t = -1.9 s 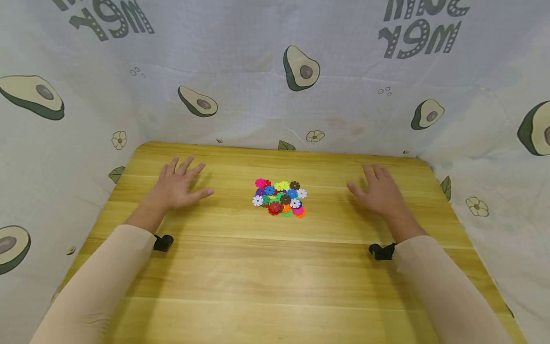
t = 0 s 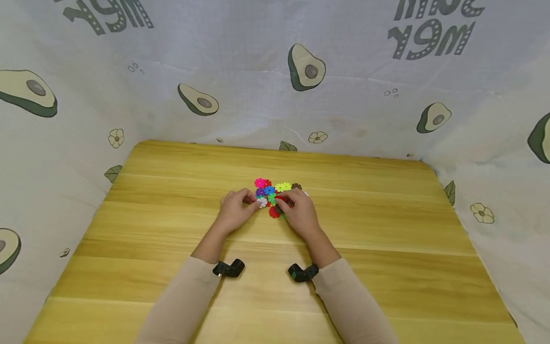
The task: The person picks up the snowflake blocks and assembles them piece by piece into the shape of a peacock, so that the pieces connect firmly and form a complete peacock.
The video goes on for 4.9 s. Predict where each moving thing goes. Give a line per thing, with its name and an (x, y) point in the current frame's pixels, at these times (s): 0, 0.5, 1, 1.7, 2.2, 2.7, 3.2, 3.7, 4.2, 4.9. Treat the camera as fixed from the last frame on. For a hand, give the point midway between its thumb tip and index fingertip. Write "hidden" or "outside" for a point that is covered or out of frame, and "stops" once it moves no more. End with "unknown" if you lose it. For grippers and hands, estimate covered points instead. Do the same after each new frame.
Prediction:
brown snowflake block: hidden hidden hidden hidden hidden hidden hidden (287, 196) (277, 197) (273, 198)
right hand: (285, 200) (281, 201) (281, 201) (282, 202) (281, 203) (281, 201) (296, 196) (293, 196) (286, 196) (282, 199)

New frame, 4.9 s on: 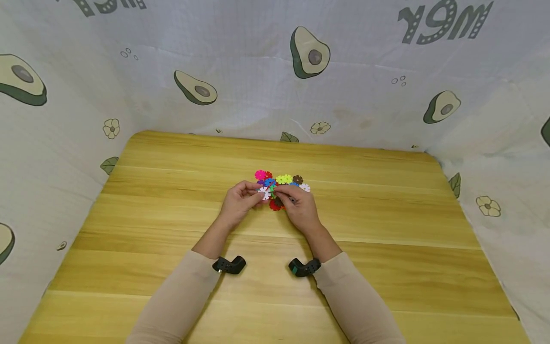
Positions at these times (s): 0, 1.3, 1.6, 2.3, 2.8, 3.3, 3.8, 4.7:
left hand: (272, 192) (268, 189) (268, 190) (268, 189) (269, 190) (271, 193) (268, 189) (265, 183)
right hand: (284, 193) (283, 192) (282, 195) (286, 193) (285, 192) (285, 191) (295, 185) (294, 194)

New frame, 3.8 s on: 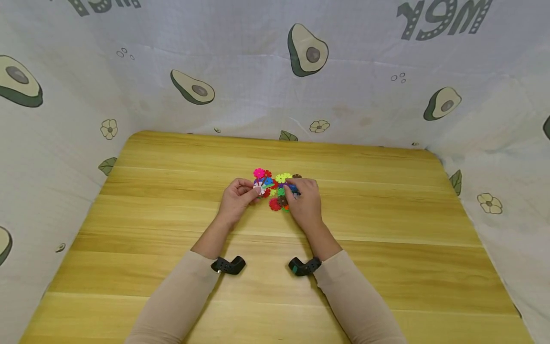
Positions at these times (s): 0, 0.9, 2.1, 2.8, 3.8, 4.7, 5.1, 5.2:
light green snowflake block: (281, 192) (285, 193) (272, 190) (270, 191) hidden (266, 184) stops
brown snowflake block: (282, 201) (282, 201) (282, 201) (282, 201) (274, 204) (277, 192) stops
right hand: (294, 184) (294, 193) (284, 190) (283, 192) stops

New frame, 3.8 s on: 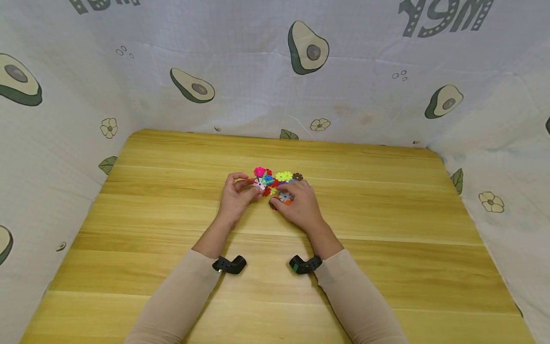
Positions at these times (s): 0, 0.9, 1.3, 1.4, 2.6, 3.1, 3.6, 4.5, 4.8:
red snowflake block: (249, 180) (251, 187) (252, 190) (252, 190) (253, 190) (247, 187) (244, 186) (253, 192) (253, 192)
light green snowflake block: (260, 178) (262, 180) (265, 179) (265, 180) (264, 180) (260, 178) (259, 182) (268, 193) (269, 193)
light green snowflake block: hidden (267, 182) (270, 183) (270, 183) (270, 184) (266, 183) (263, 188) (271, 200) (271, 201)
brown snowflake block: (274, 203) (277, 191) (274, 192) (274, 192) (273, 192) (265, 191) (262, 195) hidden hidden
left hand: (263, 183) (267, 184) (269, 185) (269, 185) (268, 185) (265, 181) (264, 183) (278, 191) (278, 191)
right hand: (284, 195) (286, 190) (284, 194) (284, 194) (283, 191) (295, 186) (295, 185) (290, 184) (288, 186)

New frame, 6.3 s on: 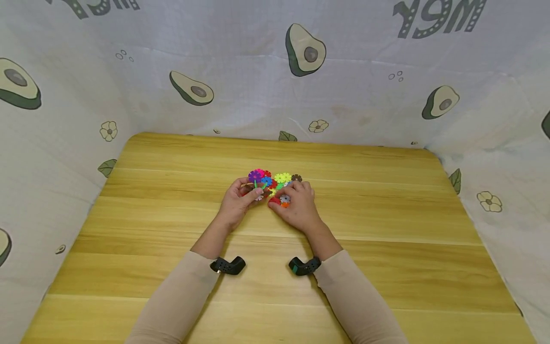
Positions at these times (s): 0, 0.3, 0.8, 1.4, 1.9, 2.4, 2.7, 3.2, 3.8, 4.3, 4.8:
red snowflake block: (275, 201) (280, 195) (277, 186) (275, 185) (274, 186) (273, 187) (275, 185) (284, 184) (274, 186) (273, 186) (271, 182)
right hand: (283, 202) (285, 194) (290, 185) (288, 186) (287, 187) (285, 187) (288, 186) (296, 181) (289, 186) (290, 186) (292, 197)

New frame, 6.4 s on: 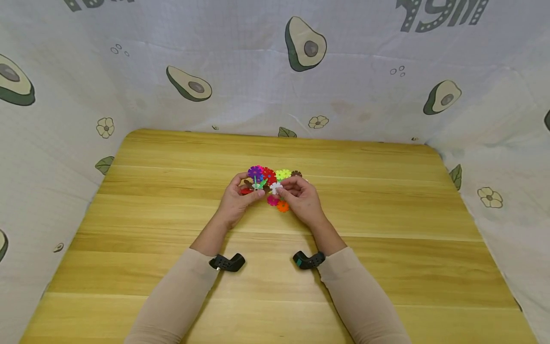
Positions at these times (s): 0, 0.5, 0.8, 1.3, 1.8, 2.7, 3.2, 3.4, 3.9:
red snowflake block: (245, 191) (245, 190) (243, 186) (243, 182) (244, 178) hidden hidden hidden hidden
light green snowflake block: (254, 181) (255, 178) (255, 175) (259, 178) (258, 182) (269, 196) (270, 198) (270, 198) hidden
light green snowflake block: (262, 183) (263, 182) (261, 179) (262, 184) (260, 191) (263, 202) stops
purple snowflake block: (254, 172) (255, 170) (255, 168) (263, 172) (266, 178) (276, 196) stops
red snowflake block: (270, 177) (270, 176) (269, 175) (271, 182) (267, 193) (269, 207) stops
white snowflake block: (276, 188) (273, 189) (272, 189) (269, 195) (258, 203) (256, 211) stops
dark green snowflake block: (283, 193) (283, 193) (283, 193) (285, 191) (285, 192) (282, 181) (279, 184) stops
left hand: (269, 184) (267, 182) (264, 181) (266, 182) (267, 182) (279, 188) (281, 191) stops
right hand: (289, 188) (286, 189) (299, 179) (291, 191) (291, 192) (294, 179) (290, 182) stops

